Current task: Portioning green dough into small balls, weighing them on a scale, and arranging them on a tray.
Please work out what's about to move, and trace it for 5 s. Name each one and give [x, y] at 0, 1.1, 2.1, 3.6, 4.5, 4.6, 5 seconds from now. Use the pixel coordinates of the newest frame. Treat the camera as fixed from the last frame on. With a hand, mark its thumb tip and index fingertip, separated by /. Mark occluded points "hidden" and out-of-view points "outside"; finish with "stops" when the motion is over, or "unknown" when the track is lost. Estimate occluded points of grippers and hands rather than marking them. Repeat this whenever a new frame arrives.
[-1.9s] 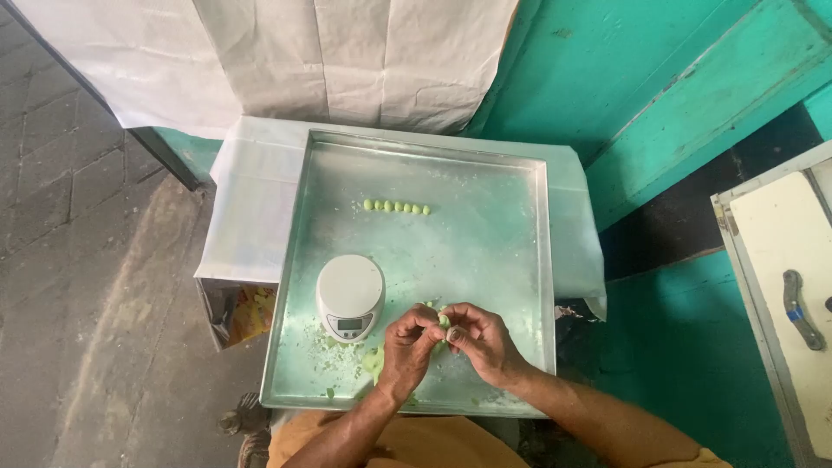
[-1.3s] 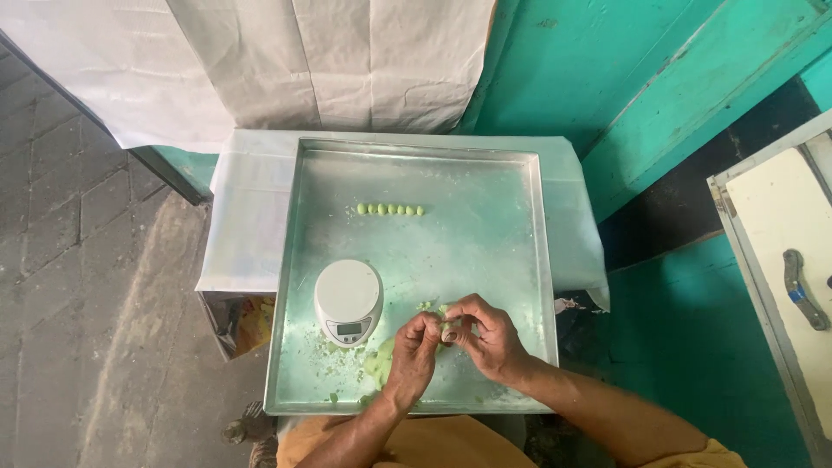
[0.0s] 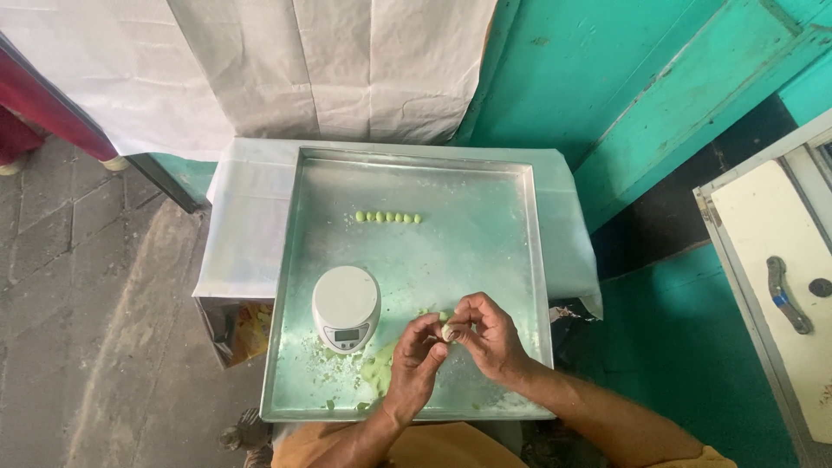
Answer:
left hand: [443, 346]/[442, 317] [449, 345]/[453, 334] [449, 342]/[447, 336] [437, 334]/[451, 348] [440, 341]/[451, 343] [438, 340]/[450, 351] [431, 336]/[454, 349]
right hand: [447, 330]/[456, 318] [453, 332]/[454, 332] [449, 330]/[450, 323] [443, 349]/[443, 326] [449, 343]/[446, 329] [450, 345]/[440, 320] [448, 347]/[448, 339]

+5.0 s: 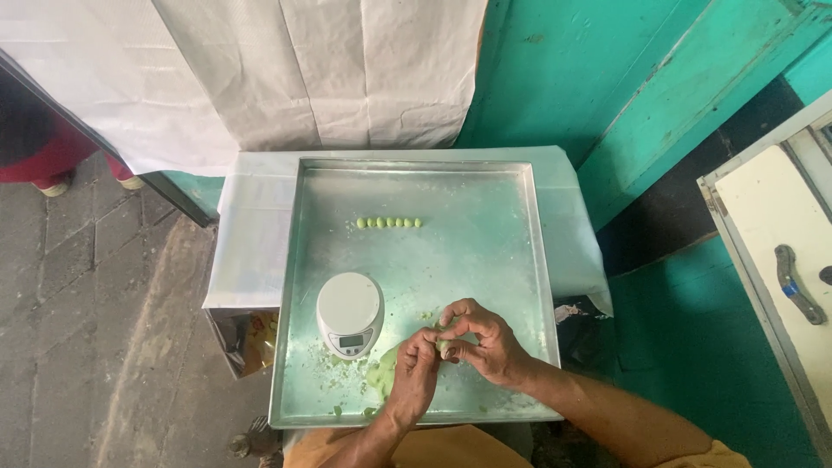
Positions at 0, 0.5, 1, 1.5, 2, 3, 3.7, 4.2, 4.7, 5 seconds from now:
left hand: [425, 339]/[451, 352] [434, 339]/[449, 347] [429, 333]/[448, 348] [433, 332]/[433, 324] [434, 338]/[437, 340] [431, 333]/[434, 342] [435, 342]/[445, 332] [431, 338]/[439, 331] [427, 339]/[448, 335] [432, 340]/[450, 325]
right hand: [444, 350]/[444, 342] [438, 361]/[447, 344] [448, 337]/[434, 332] [444, 340]/[440, 321] [442, 341]/[435, 324] [442, 342]/[437, 317] [452, 337]/[448, 331] [444, 338]/[441, 327] [445, 338]/[436, 334] [448, 333]/[443, 329]

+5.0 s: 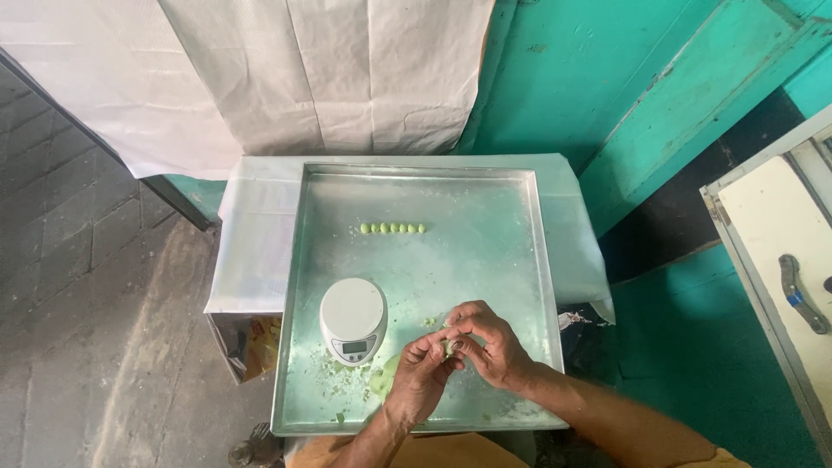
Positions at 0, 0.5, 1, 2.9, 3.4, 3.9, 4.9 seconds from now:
left hand: [437, 347]/[456, 332] [442, 345]/[466, 349] [441, 343]/[448, 332] [458, 362]/[502, 318] [453, 339]/[493, 309] [484, 371]/[476, 296] [462, 374]/[476, 310]
right hand: [454, 340]/[449, 336] [450, 350]/[449, 340] [452, 346]/[447, 340] [475, 398]/[469, 336] [466, 394]/[450, 337] [461, 407]/[438, 340] [476, 369]/[471, 308]

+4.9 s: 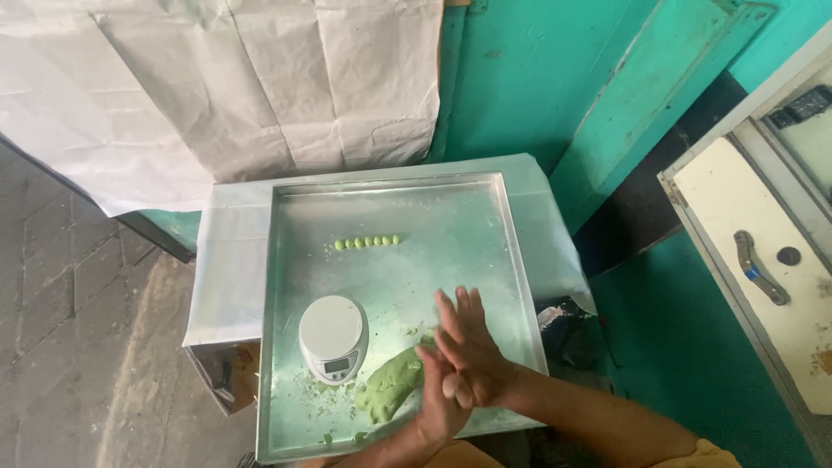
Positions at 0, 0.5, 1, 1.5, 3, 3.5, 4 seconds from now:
left hand: [428, 383]/[440, 317] [442, 376]/[452, 308] [454, 379]/[451, 297] [454, 365]/[445, 292] [414, 344]/[466, 323] [415, 344]/[458, 349] [411, 339]/[446, 295]
right hand: [445, 376]/[434, 316] [459, 395]/[444, 334] [444, 376]/[435, 315] [456, 396]/[436, 335] [453, 373]/[440, 327] [454, 366]/[443, 315] [448, 368]/[433, 317]

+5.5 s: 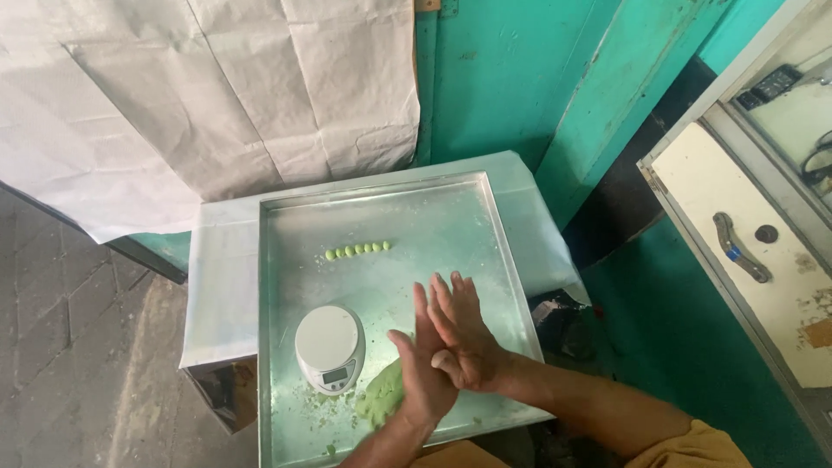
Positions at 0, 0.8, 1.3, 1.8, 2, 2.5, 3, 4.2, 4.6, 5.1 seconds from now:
small green dough ball: hidden hidden hidden hidden hidden hidden hidden hidden [417, 345] [427, 306]
left hand: [392, 337]/[424, 282] [425, 411]/[429, 390] [413, 367]/[425, 306] [419, 348]/[435, 303] [379, 328]/[409, 278] [381, 333]/[415, 286] [380, 333]/[417, 283] [366, 316]/[397, 287] [354, 319]/[390, 287] [353, 380]/[398, 354]
right hand: [440, 368]/[431, 313] [441, 378]/[429, 325] [448, 434]/[418, 378] [445, 424]/[418, 368] [433, 379]/[418, 326] [436, 380]/[415, 328] [430, 388]/[405, 334] [403, 376]/[385, 339] [417, 347]/[408, 339] [429, 308]/[426, 301]

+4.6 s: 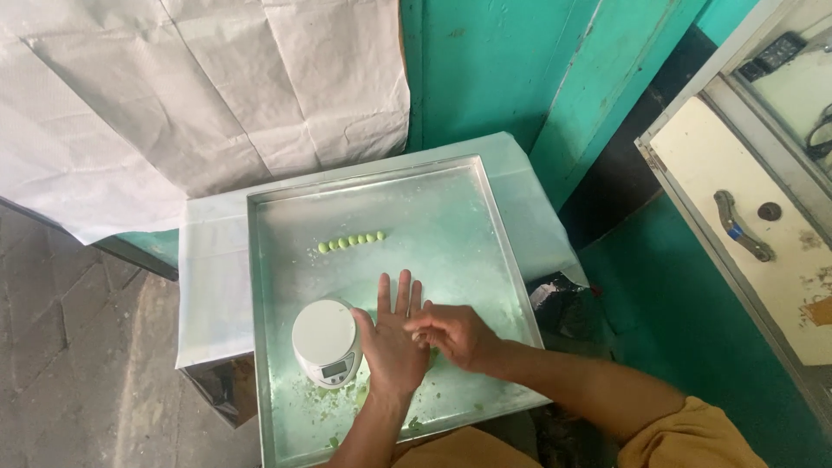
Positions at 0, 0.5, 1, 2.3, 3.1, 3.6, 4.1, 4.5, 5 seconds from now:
small green dough ball: [417, 335] [427, 292] [385, 240] stops
small green dough piece: hidden hidden hidden hidden hidden [422, 332] [417, 316] [409, 318] [337, 330]
left hand: [351, 311]/[386, 276] [354, 373]/[398, 343] [347, 381]/[386, 355] [410, 386]/[403, 356] [412, 381]/[408, 356] [413, 379]/[406, 354] [425, 327]/[410, 300] [409, 322]/[407, 310] [339, 330]/[336, 325]
right hand: [417, 337]/[408, 329] [428, 295]/[424, 288] [390, 244]/[388, 233] [417, 337]/[413, 333] [431, 351]/[426, 349] [426, 341]/[420, 332] [421, 313]/[420, 310] [413, 318]/[412, 312] [415, 335]/[414, 335]

